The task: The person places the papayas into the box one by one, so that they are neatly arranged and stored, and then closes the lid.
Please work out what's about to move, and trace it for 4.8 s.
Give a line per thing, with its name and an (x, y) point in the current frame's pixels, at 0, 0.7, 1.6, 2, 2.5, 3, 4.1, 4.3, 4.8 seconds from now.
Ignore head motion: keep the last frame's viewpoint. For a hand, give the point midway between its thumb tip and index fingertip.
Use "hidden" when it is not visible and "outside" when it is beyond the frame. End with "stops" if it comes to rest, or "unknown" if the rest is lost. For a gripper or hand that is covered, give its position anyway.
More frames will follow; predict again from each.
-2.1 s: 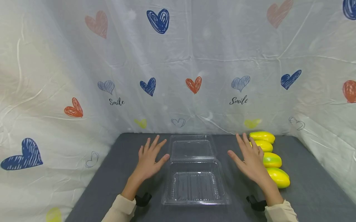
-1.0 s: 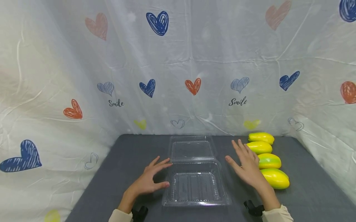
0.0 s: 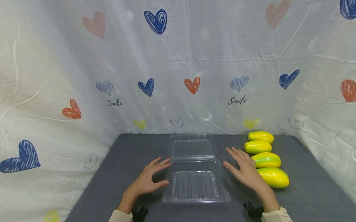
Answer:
yellow-green papaya: (273, 178) (273, 178) (273, 178) (273, 178) (270, 179) (269, 180) (246, 165) (243, 160) (227, 156)
right hand: (225, 156) (242, 156) (263, 168) (264, 173) (265, 173) (262, 174) (243, 160) (240, 156) (225, 153)

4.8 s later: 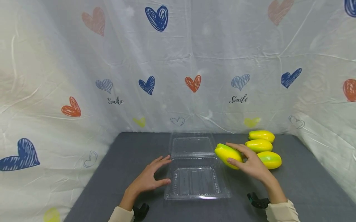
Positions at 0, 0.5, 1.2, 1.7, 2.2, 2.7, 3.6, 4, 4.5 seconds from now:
yellow-green papaya: (229, 156) (215, 156) (200, 152) (192, 155) (185, 160) (182, 164) stops
right hand: (226, 152) (212, 151) (198, 149) (189, 151) (182, 157) (179, 161) (177, 164) stops

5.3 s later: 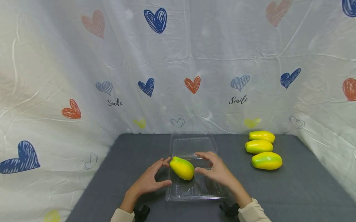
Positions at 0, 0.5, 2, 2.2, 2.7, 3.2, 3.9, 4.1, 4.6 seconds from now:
yellow-green papaya: (267, 161) (267, 161) (267, 161) (267, 161) (267, 162) (265, 165) (263, 166) (259, 164) (247, 158)
right hand: (194, 162) (213, 152) (269, 151) (269, 153) (270, 156) (264, 161) (260, 163) (257, 162) (245, 155)

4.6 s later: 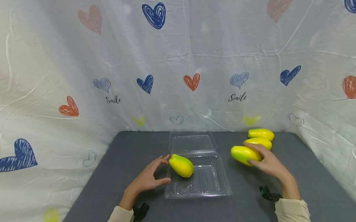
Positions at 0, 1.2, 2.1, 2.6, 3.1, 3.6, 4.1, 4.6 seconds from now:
yellow-green papaya: (246, 155) (214, 153) (183, 178) (182, 182) stops
right hand: (244, 153) (214, 152) (182, 176) (181, 180) stops

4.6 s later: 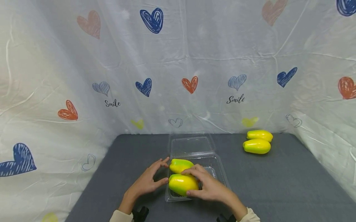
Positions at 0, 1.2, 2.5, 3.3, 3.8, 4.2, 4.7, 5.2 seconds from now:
right hand: (182, 184) (201, 165) (243, 151) (255, 145) (256, 145) (257, 145) (257, 149) (255, 149)

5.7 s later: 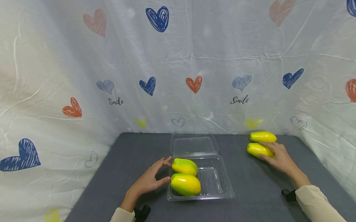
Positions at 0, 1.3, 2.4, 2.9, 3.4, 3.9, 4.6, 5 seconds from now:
yellow-green papaya: (261, 151) (240, 152) (224, 151) (215, 155) (208, 164) (207, 165) stops
right hand: (258, 150) (240, 149) (225, 148) (215, 153) (206, 161) stops

